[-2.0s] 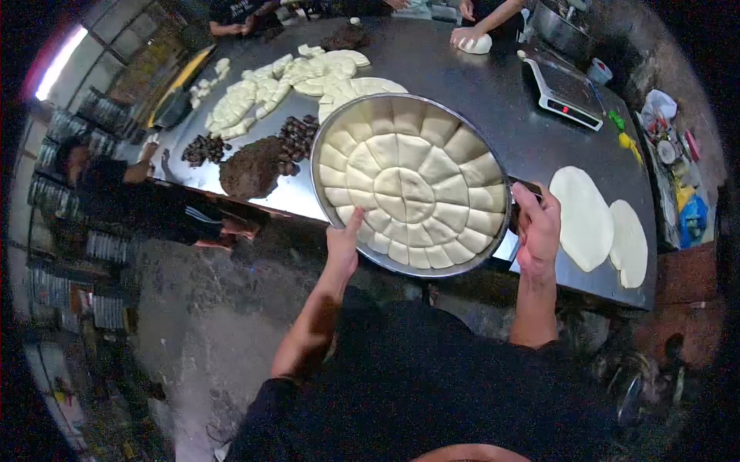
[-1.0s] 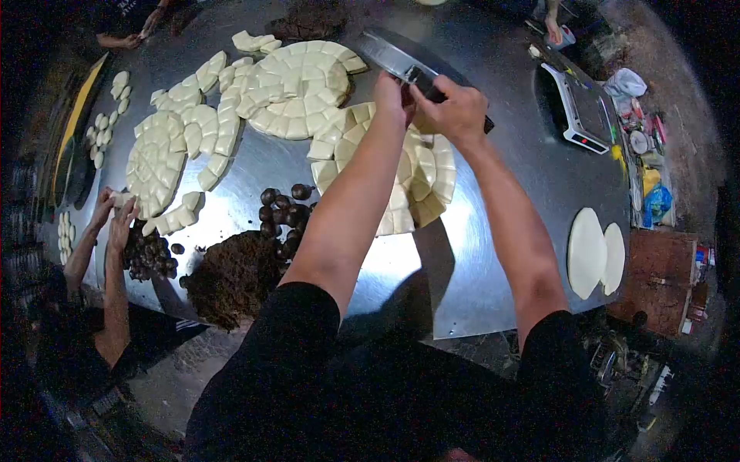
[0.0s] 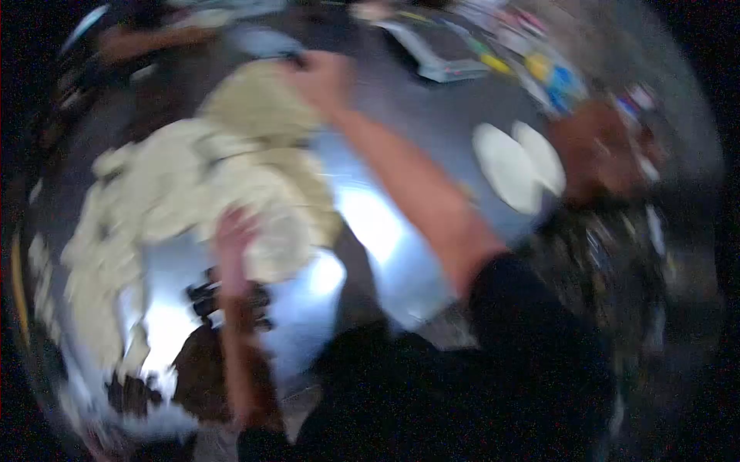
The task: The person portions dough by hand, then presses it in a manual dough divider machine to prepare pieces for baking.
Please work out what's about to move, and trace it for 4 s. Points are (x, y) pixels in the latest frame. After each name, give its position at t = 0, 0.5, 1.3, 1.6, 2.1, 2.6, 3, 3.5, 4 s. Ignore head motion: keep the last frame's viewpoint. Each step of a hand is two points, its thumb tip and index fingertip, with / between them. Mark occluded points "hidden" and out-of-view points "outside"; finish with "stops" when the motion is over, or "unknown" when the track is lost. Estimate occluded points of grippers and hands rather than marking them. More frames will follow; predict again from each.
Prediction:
round metal divider pan: (264, 42) (385, 82) (421, 259) (424, 267) (423, 258) (419, 259) (404, 254) (393, 252) (393, 252)
brush with orange-tipped handle: hidden (489, 217) (494, 220) (513, 213) (413, 284) (458, 280) (463, 220) (458, 177) (458, 177)
left hand: (244, 225)/(241, 206) (340, 347)/(335, 333) (382, 301)/(367, 291) (383, 304)/(370, 302) (374, 298)/(360, 294) (363, 300)/(350, 292) (347, 287)/(328, 286) (503, 129)/(493, 123) (526, 149)/(514, 136)
right hand: (289, 67)/(301, 63) (416, 104)/(412, 121) (504, 254)/(504, 238) (531, 207)/(524, 205) (419, 292)/(417, 286) (463, 292)/(461, 294) (495, 242)/(494, 228) (558, 222)/(555, 212) (570, 211)/(563, 207)

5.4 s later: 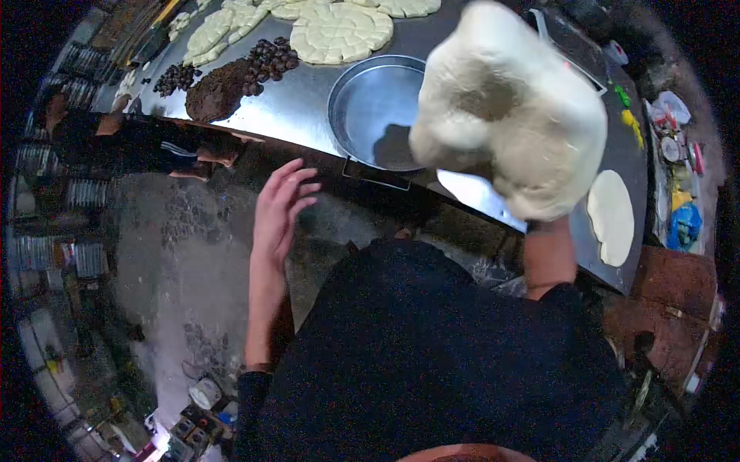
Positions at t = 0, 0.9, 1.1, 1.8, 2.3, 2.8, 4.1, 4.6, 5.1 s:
round metal divider pan: (382, 113) (382, 113) (382, 113) (388, 113) (386, 109) (386, 113) (388, 210) (486, 319) (559, 384)
flat dough round: (509, 113) (388, 112) (390, 110) (387, 111) (384, 108) (386, 113) (387, 209) (483, 314) (554, 378)
left hand: (295, 174)/(299, 160) (357, 95)/(350, 68) (350, 107)/(354, 96) (389, 138)/(356, 101) (393, 152)/(379, 111) (390, 138)/(374, 109) (332, 202)/(334, 202) (457, 278)/(444, 273) (568, 362)/(563, 359)
right hand: (531, 120)/(502, 78) (406, 99)/(412, 74) (406, 98)/(411, 73) (402, 104)/(399, 78) (399, 100)/(402, 79) (394, 106)/(402, 83) (432, 256)/(459, 261) (507, 375)/(498, 373) (539, 421)/(538, 416)

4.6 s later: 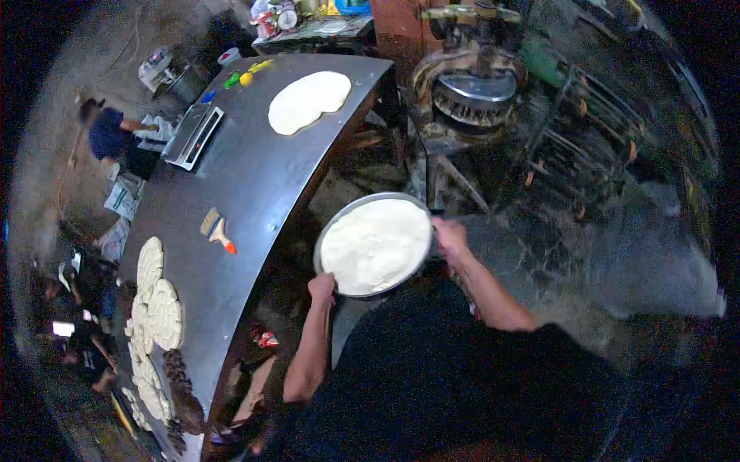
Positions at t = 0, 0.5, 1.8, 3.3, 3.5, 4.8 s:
round metal divider pan: (375, 245) (457, 161) hidden (427, 160) stops
flat dough round: (375, 246) (483, 136) hidden hidden hidden hidden
long dark metal press lever: hidden hidden outside (489, 52) (487, 161) outside
yellow-green divider release handle: (468, 14) (468, 14) (463, 5) (439, 19) (426, 23) outside
left hand: (332, 273)/(332, 283) (444, 133)/(445, 139) (438, 15)/(434, 11) outside/(387, 12) (390, 16)/(385, 19) outside
right hand: (433, 218)/(433, 228) (531, 151)/(526, 154) unknown

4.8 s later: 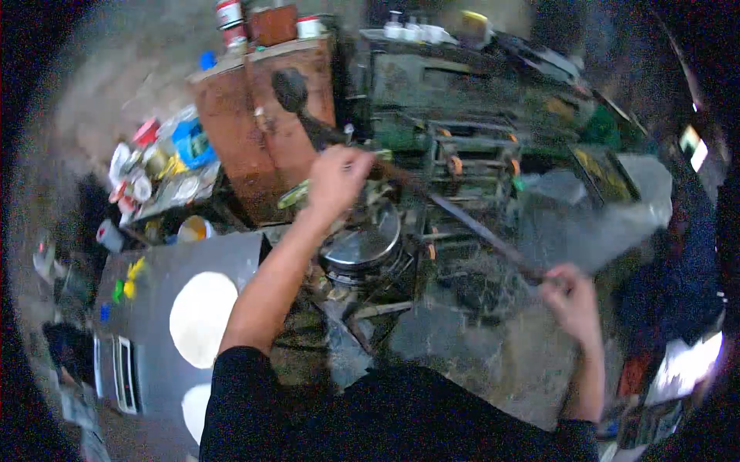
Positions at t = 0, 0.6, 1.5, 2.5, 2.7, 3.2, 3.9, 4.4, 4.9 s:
round metal divider pan: (363, 268) hidden hidden (375, 313) (338, 341) (281, 409) (262, 420) (247, 392) (273, 378)
flat dough round: hidden hidden hidden (396, 322) (369, 374) (332, 454) (356, 453) outside (278, 461)
long dark metal press lever: (434, 199) (372, 87) outside (301, 97) (301, 97) hidden hidden hidden hidden
left hand: (370, 159)/(359, 160) outside (308, 8)/(271, 3) (377, 355)/(383, 369) (373, 424)/(372, 427) outside outside outside (323, 461)/(318, 452)
right hand: (543, 286)/(551, 281) outside (410, 227)/(411, 226) (424, 281)/(427, 285) (394, 332)/(395, 333) (343, 420)/(336, 420) (435, 439)/(433, 431) outside (367, 448)/(362, 448)

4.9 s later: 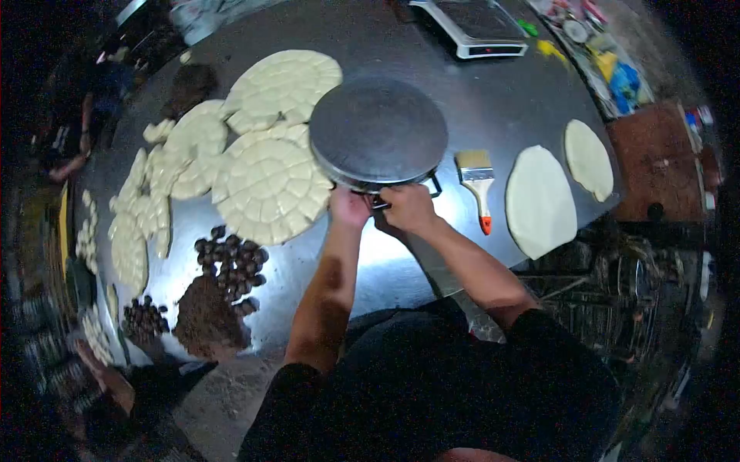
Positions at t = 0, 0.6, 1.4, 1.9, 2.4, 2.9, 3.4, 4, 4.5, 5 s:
round metal divider pan: (378, 133) (417, 63) (437, 201) (367, 261) (374, 258) (369, 250) (373, 250) (361, 247) stops
flat dough round: (323, 134) (368, 116) stops
flat dough round: (540, 201) (540, 201) (540, 201) (540, 201) (540, 201) (540, 201) (540, 201) (540, 201) (547, 184) (594, 249)
brush with orange-tipped handle: (478, 185) (478, 185) (478, 185) (478, 185) (493, 149) (318, 234) (386, 297) (448, 172) stops
left hand: (345, 175)/(354, 167) (318, 314)/(309, 309) (360, 310)/(344, 303) (323, 312)/(301, 302) (325, 303)/(309, 299) (321, 300)/(308, 300) (322, 304)/(313, 301) (406, 234)/(396, 225) (531, 147)/(519, 131) (626, 293)/(629, 285)
right hand: (388, 206)/(387, 199) (469, 111)/(475, 106) (538, 244)/(548, 246) (499, 253)/(498, 234) (498, 145)/(491, 138) (325, 256)/(321, 254) (388, 322)/(385, 316) (539, 239)/(537, 220) (601, 238)/(591, 235) (601, 229)/(585, 222)

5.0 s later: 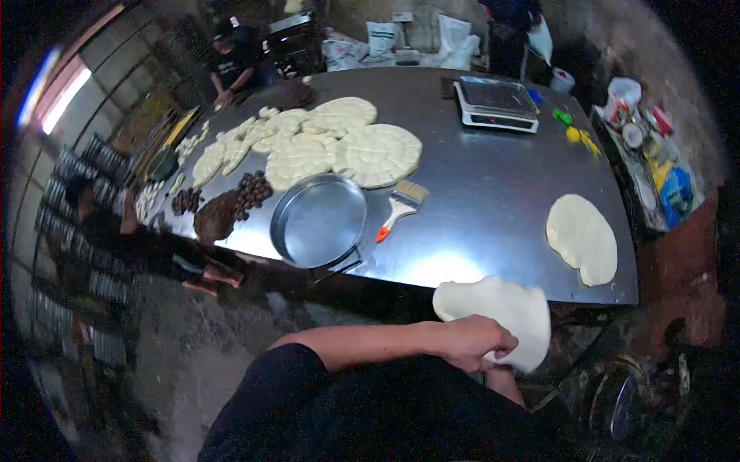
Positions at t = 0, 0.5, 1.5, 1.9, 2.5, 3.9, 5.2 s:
flat dough round: (495, 318) (380, 351) (313, 220) (315, 221) (316, 214) (318, 217) (305, 216)
left hand: (489, 361)/(498, 353) (316, 299)/(351, 298) (256, 230)/(256, 232) (321, 257)/(311, 225) (291, 215)/(282, 196) (301, 220)/(291, 199) (266, 225)/(271, 225)
right hand: (514, 301)/(498, 287) (398, 364)/(381, 343) (301, 226)/(299, 214) (328, 214)/(328, 193) (326, 206)/(334, 181) (306, 221)/(308, 199) (346, 238)/(354, 241)

